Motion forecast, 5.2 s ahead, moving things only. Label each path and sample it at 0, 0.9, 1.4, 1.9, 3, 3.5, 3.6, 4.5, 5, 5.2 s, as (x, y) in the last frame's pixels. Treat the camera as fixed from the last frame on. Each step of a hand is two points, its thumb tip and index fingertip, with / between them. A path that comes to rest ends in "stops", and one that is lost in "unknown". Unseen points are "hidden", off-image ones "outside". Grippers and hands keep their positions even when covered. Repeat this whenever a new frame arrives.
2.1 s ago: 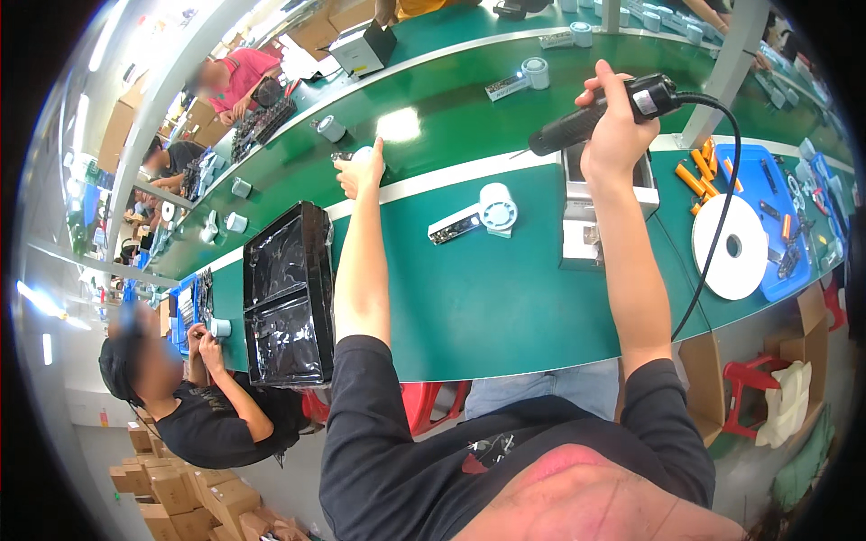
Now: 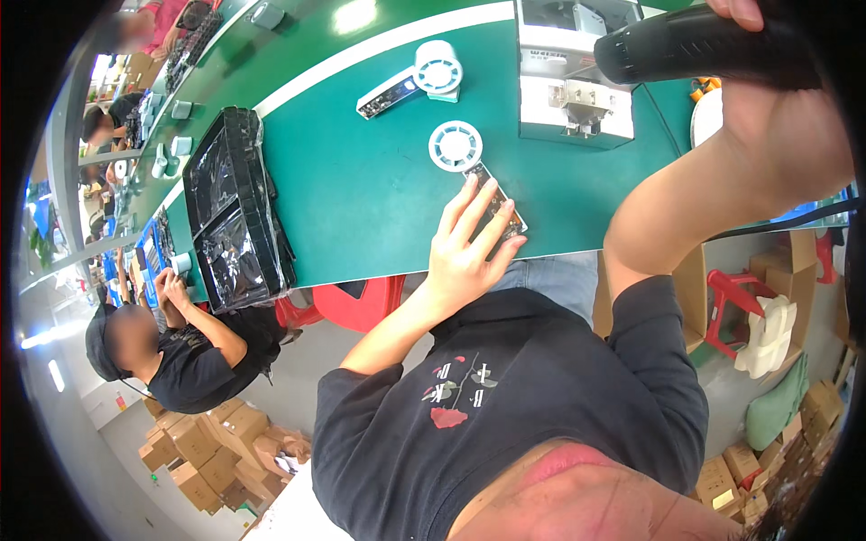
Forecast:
black electric screwdriver: hidden hidden (657, 33) (537, 26) (423, 58) (493, 66) (528, 76) (545, 131) (579, 124) (543, 113)
light blue handheld fan with open handle: (474, 173) (478, 174) (504, 158) (510, 160) stops
left hand: (516, 237)/(508, 203) (509, 212)/(448, 155) (520, 206)/(475, 98) (521, 203)/(500, 98) (521, 201)/(504, 99) (522, 202)/(507, 102) (521, 201)/(503, 101) (524, 201)/(506, 102) (527, 197)/(507, 95) (527, 194)/(508, 93)

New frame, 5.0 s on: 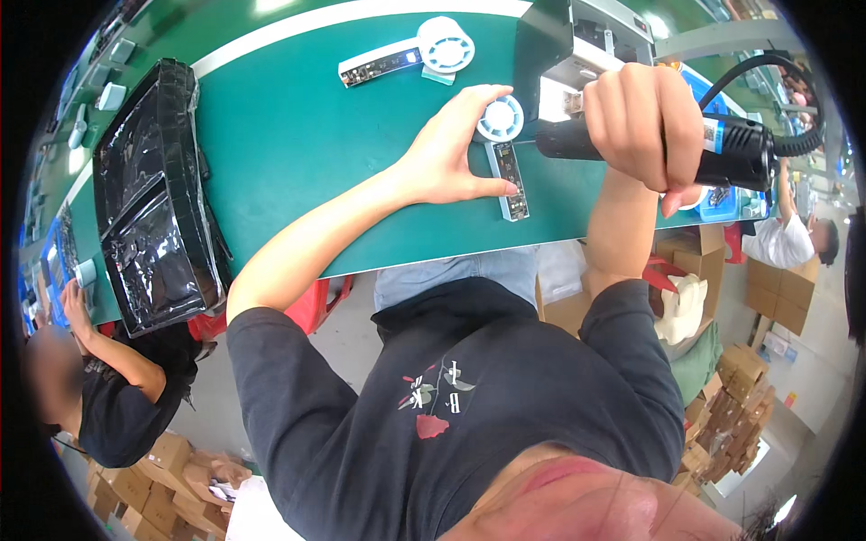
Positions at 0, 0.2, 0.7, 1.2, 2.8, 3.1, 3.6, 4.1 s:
black electric screwdriver: (643, 143) (632, 130) (622, 105) (719, 106) (731, 170) (713, 114) (677, 212) (670, 203)
left hand: (510, 188)/(512, 88) (511, 185)/(514, 86) (510, 181)/(513, 86) (510, 168)/(497, 76) (515, 172)/(512, 87) (513, 170)/(510, 88) stops
right hand: (661, 217)/(675, 187) (649, 206)/(658, 174) (664, 194)/(663, 150) (732, 59)/(730, 60) (758, 143)/(758, 145) (726, 70)/(727, 79) (702, 186)/(713, 183) (686, 177)/(701, 167)

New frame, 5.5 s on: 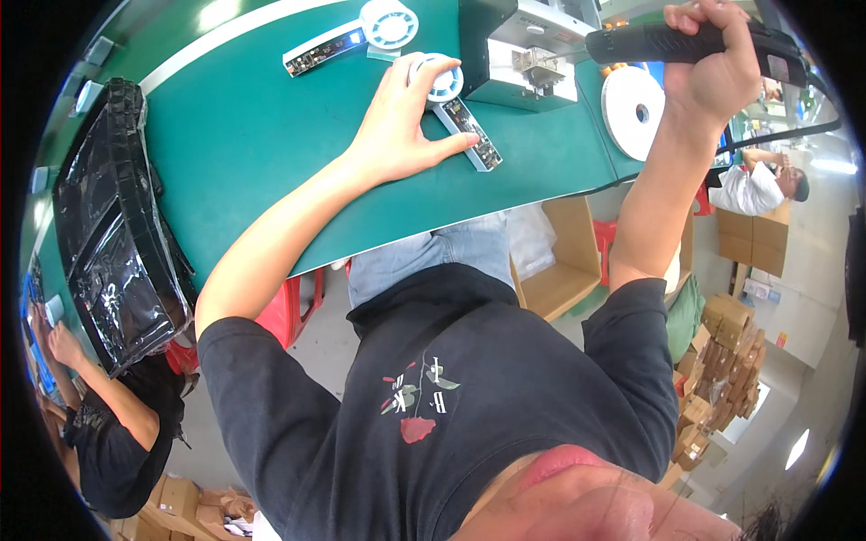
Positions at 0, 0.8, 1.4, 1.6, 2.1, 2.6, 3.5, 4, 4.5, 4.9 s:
black electric screwdriver: (697, 45) (615, 64) (556, 38) (554, 26) (554, 34) (550, 45) (509, 19) (611, 119) (581, 114) (581, 114)
light blue handheld fan with open handle: (455, 112) (456, 111) (458, 114) (459, 112) (457, 112) (455, 113) (448, 114) (461, 111) (446, 118) outside
left hand: (467, 136)/(457, 61) (471, 138)/(461, 65) (475, 140)/(463, 61) (475, 139)/(461, 61) (474, 138)/(458, 59) (473, 138)/(459, 60) (469, 143)/(453, 62) (462, 145)/(470, 87) (463, 151)/(445, 134) outside
right hand: (718, 10)/(718, 21) (639, 26)/(642, 21) outside outside (518, 45)/(547, 24) (540, 95)/(555, 59) (441, 110)/(452, 67) (616, 59)/(601, 65) (580, 147)/(588, 137) (583, 137)/(582, 139)

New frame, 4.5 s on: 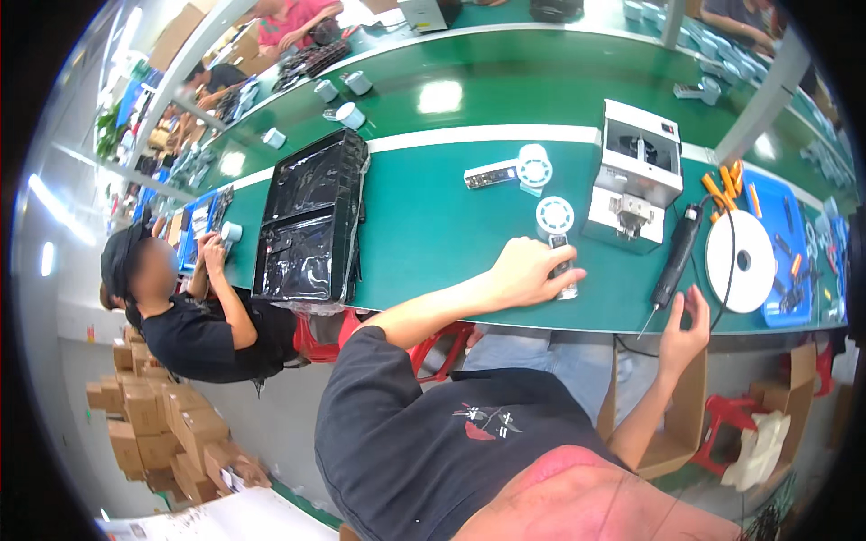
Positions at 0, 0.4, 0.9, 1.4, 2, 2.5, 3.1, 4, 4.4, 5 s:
black electric screwdriver: (677, 257) (677, 257) (677, 257) (677, 257) (677, 257) (688, 264) (748, 213) (695, 155) (641, 187) (581, 196)
light blue handheld fan with open handle: (559, 245) (530, 102) (543, 67) (544, 69) (544, 69) hidden hidden hidden hidden hidden
light blue handheld fan with open handle: (345, 116) (345, 116) (345, 116) (347, 103) (419, 139) (554, 288) (553, 279) (555, 267) (558, 270) (567, 271)
left hand: (575, 276)/(566, 260) (511, 135)/(526, 127) (499, 76)/(505, 75) (384, 95)/(350, 102) (409, 170)/(431, 126) (534, 263)/(567, 262) (570, 334)/(568, 297) (572, 321)/(570, 284) (578, 321)/(574, 285) (580, 319)/(577, 285)
right hand: (683, 294)/(694, 285) (690, 285)/(691, 288) (678, 278)/(681, 280) (694, 290)/(696, 293) (695, 280)/(693, 284) (680, 247)/(692, 238) (737, 170)/(743, 148) (687, 120)/(692, 122) (637, 167)/(643, 166) (591, 179)/(593, 174)

